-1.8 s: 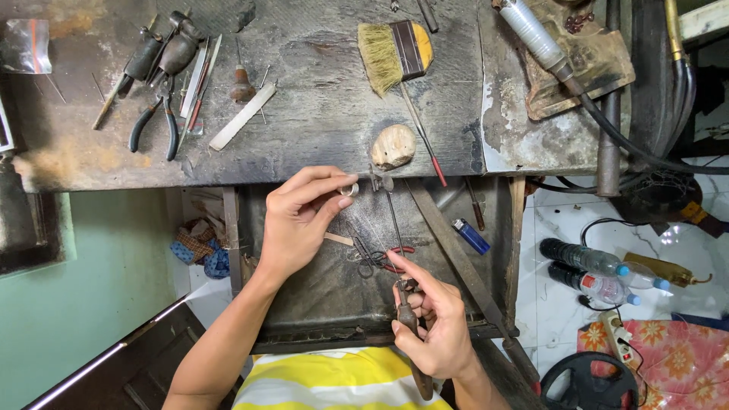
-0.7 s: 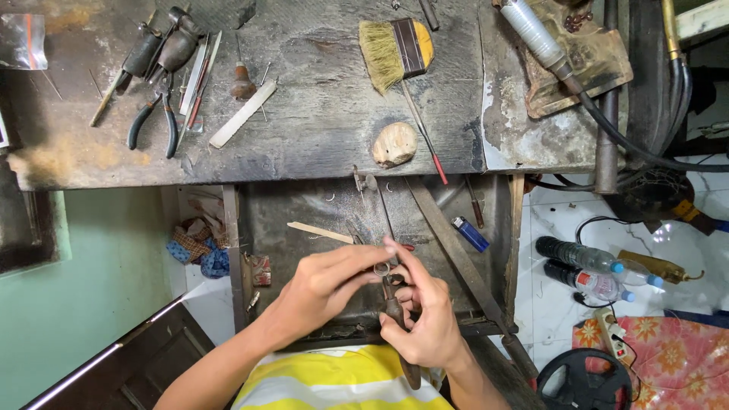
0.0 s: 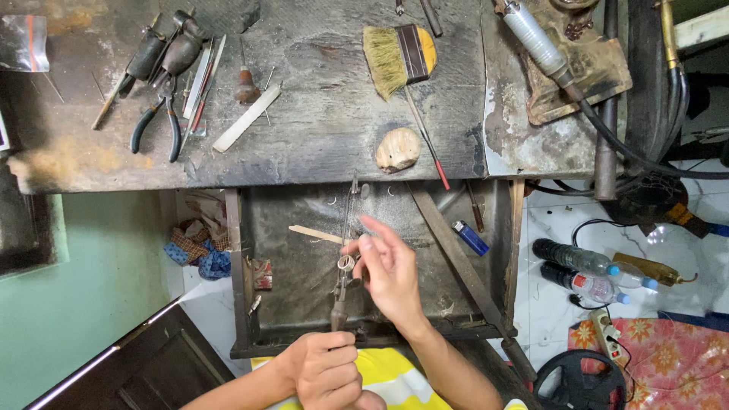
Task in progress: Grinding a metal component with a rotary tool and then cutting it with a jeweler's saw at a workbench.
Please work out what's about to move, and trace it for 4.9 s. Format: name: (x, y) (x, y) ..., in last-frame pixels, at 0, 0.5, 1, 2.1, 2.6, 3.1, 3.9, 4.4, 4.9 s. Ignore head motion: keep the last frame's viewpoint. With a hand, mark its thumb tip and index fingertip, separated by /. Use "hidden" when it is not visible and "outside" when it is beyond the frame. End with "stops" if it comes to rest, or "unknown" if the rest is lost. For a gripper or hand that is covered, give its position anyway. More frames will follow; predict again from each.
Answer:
small silver ring: (346, 263) (343, 275) (345, 278) (344, 272) (343, 272) (353, 261) (405, 228) (390, 232) (379, 240)
jeweler's saw with wooden handle: (343, 279) (343, 287) (345, 287) (345, 277) (345, 278) (354, 271) (428, 224) (406, 228) (393, 236)
flat pale metal file: (247, 117) (247, 117) (247, 117) (247, 117) (247, 117) (247, 117) (302, 149) (373, 211) (331, 199)
left hand: (383, 405)/(337, 389) (340, 364)/(336, 363) (340, 361)/(340, 361) (340, 361)/(345, 355) (332, 350)/(320, 350) (374, 369)/(367, 371) (294, 175)/(289, 168) (360, 239)/(362, 233) (320, 209)/(330, 213)
right hand: (360, 243)/(359, 218) (382, 207)/(388, 186) (373, 191)/(370, 187) (366, 187)/(363, 196) (365, 185)/(367, 201) (366, 276)/(372, 306) (411, 271)/(436, 246) (400, 269)/(414, 245) (393, 276)/(402, 254)

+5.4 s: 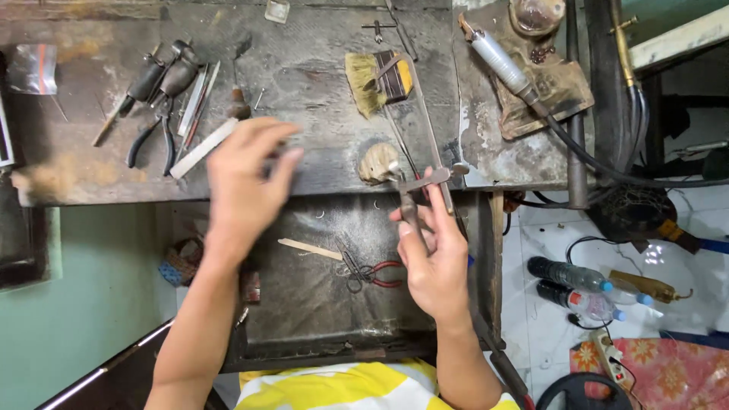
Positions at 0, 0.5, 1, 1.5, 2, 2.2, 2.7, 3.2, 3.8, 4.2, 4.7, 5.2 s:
small silver ring: (394, 169) (438, 173) (393, 149) (390, 146) (391, 140) stops
jeweler's saw with wooden handle: (418, 154) (461, 162) (418, 137) (414, 161) (403, 169) (400, 169) (405, 167) (411, 156) (381, 155) (391, 155) (408, 152) (404, 152)
left hand: (299, 148)/(302, 131) (383, 103)/(398, 74) (386, 151)/(400, 136) (387, 150)/(390, 138) (385, 145)/(389, 135) stops
right hand: (406, 231)/(430, 182) (437, 234)/(472, 186) (396, 208)/(427, 157) (402, 238)/(430, 186) (399, 240)/(419, 191) (400, 239)/(419, 191) (403, 230)/(410, 197) (410, 220)/(414, 193) (395, 215)/(396, 186) (397, 215)/(400, 188) (409, 216)/(414, 190) (407, 212)/(409, 188)

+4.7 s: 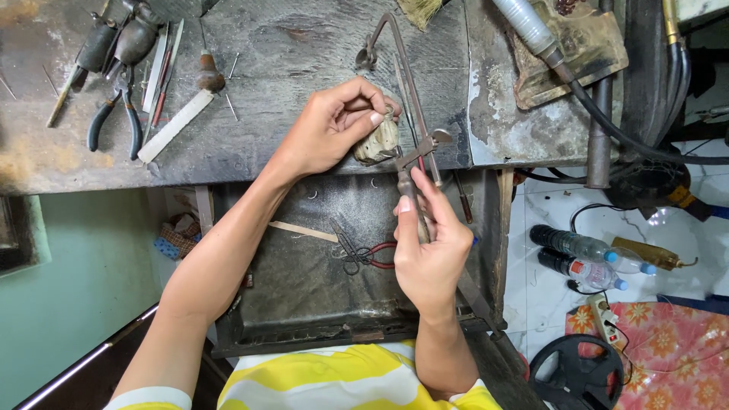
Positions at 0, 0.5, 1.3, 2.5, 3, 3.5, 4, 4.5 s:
jeweler's saw with wooden handle: (407, 128) (402, 128) (392, 148) (400, 143) (405, 161) (404, 146) (405, 156) (408, 159)
right hand: (407, 202)/(413, 173) (405, 199)/(408, 172) (395, 222)/(403, 199) (393, 220)/(400, 194) (399, 231)/(406, 204) (398, 221)/(405, 195) (400, 230)/(406, 203) (403, 230)/(410, 203)

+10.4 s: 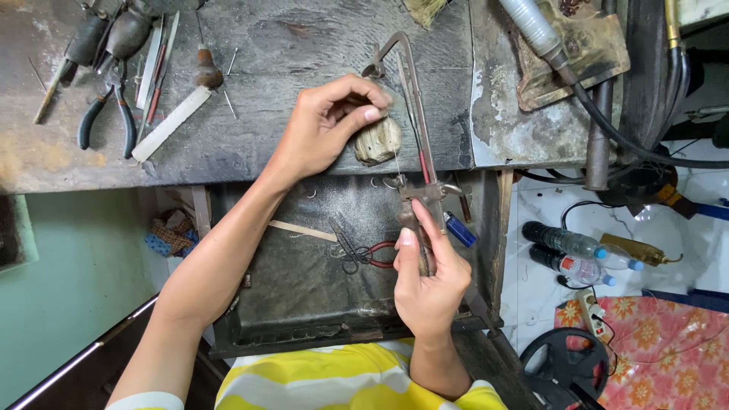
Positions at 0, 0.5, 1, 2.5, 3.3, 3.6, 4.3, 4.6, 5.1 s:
small silver ring: (383, 112) (387, 117) (402, 168) (389, 114) stops
jeweler's saw with wooden handle: (412, 157) (414, 150) (441, 191) (420, 147) (415, 147) (415, 140) (413, 132) (412, 125) (407, 132)
left hand: (378, 110)/(381, 106) (389, 125)/(400, 102) (401, 177)/(393, 146) (384, 120)/(390, 104) (383, 115)/(399, 101) (385, 114)/(394, 103) (387, 117)/(385, 111) (386, 117)/(383, 113) (386, 117)/(375, 116)
right hand: (407, 232)/(413, 204) (413, 226)/(419, 198) (416, 247)/(426, 223) (414, 234)/(439, 183) (410, 233)/(423, 186) (407, 226)/(421, 184) (410, 214)/(418, 180) (408, 207)/(416, 175) (403, 211)/(410, 184)

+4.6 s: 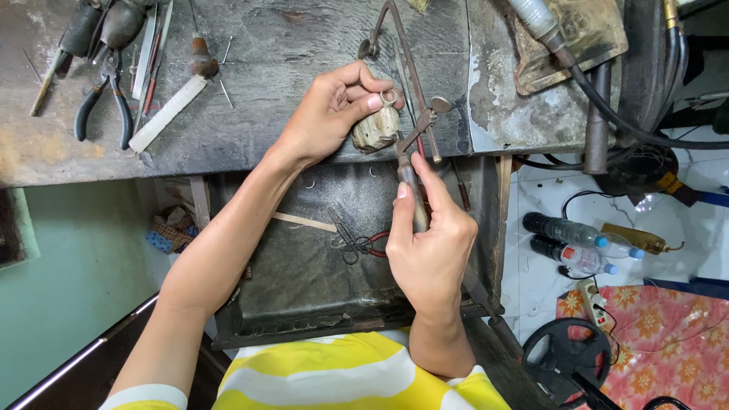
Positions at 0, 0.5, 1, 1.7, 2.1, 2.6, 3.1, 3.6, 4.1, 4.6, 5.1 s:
jeweler's saw with wooden handle: (410, 107) (406, 114) (408, 119) (403, 106) (403, 109) (408, 134) (403, 106) (407, 133) (407, 108) (406, 113) (414, 104)
left hand: (385, 102)/(382, 98) (385, 102)/(374, 101) (386, 100)/(374, 102) (385, 102)/(369, 105) (385, 101)/(371, 104) (386, 101)/(371, 104) (385, 102)/(368, 106) (386, 100)/(368, 103) (386, 100)/(370, 104) (385, 100)/(372, 104) (386, 90)/(398, 84)
right hand: (408, 189)/(416, 157) (403, 194)/(410, 167) (405, 201)/(411, 174) (401, 193)/(407, 165) (398, 192)/(407, 165) (403, 209)/(410, 183) (398, 188)/(408, 161) (400, 209)/(408, 184) (400, 193)/(409, 167) (403, 190)/(410, 164) (410, 183)/(417, 152)

